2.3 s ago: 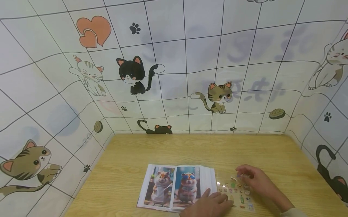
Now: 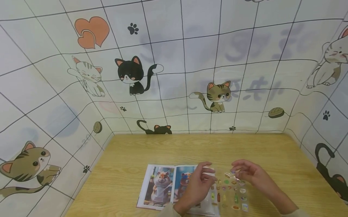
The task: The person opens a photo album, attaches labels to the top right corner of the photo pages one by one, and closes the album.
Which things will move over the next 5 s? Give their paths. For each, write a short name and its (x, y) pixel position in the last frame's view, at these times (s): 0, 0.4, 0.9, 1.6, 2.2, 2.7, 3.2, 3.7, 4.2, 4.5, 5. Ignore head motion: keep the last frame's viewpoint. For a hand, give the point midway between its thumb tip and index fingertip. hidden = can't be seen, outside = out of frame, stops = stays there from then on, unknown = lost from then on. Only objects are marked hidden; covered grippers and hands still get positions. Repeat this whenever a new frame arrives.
clear sticker sheet: (229, 193) (227, 195) (222, 194) (217, 197) (217, 198) (216, 197) (216, 197) (216, 197) (216, 198) (217, 197) (220, 197)
right hand: (236, 170) (234, 173) (232, 174) (227, 181) (227, 184) (227, 184) (228, 184) (228, 185) (229, 185) (230, 185) (233, 182)

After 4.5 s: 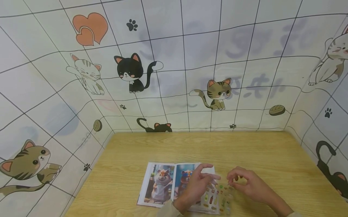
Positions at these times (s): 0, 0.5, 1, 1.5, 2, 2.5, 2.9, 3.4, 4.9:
clear sticker sheet: (217, 195) (220, 195) (225, 193) (228, 193) (232, 195) (234, 196) (235, 198) (240, 199) (239, 198)
small sticker label: (227, 182) (229, 180) (230, 179) (231, 179) (231, 180) (232, 180) (231, 180) (231, 180) (217, 171)
left hand: (216, 172) (216, 171) (218, 170) (221, 173) (224, 175) (223, 175) (225, 177) (225, 176) (202, 188)
right hand: (231, 183) (233, 180) (234, 179) (235, 179) (236, 178) (236, 179) (236, 179) (235, 178) (221, 170)

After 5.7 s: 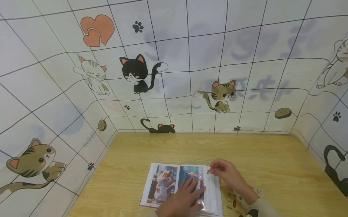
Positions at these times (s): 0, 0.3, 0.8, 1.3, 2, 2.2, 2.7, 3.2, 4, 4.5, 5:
small sticker label: (209, 172) (204, 171) (200, 169) stops
right hand: (213, 169) (209, 167) (203, 166) (203, 167) (203, 169) (203, 169) (203, 169) (203, 169) (205, 167) stops

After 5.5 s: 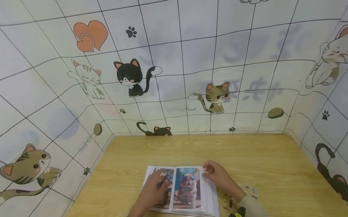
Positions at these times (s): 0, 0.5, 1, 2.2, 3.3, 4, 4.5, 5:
white photo album: (176, 190) (176, 190) (176, 190) (178, 189) (185, 189) (193, 190) stops
left hand: (168, 176) (153, 176) (148, 176) (147, 168) (163, 165) (179, 165) (189, 167) (201, 172)
right hand: (205, 172) (210, 179) (211, 183) stops

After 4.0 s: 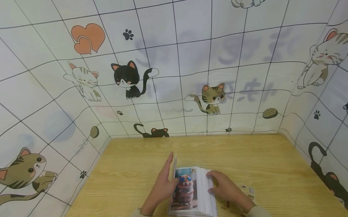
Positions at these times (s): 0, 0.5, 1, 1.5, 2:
left hand: (177, 165) (186, 167) (198, 172) (205, 178) unknown

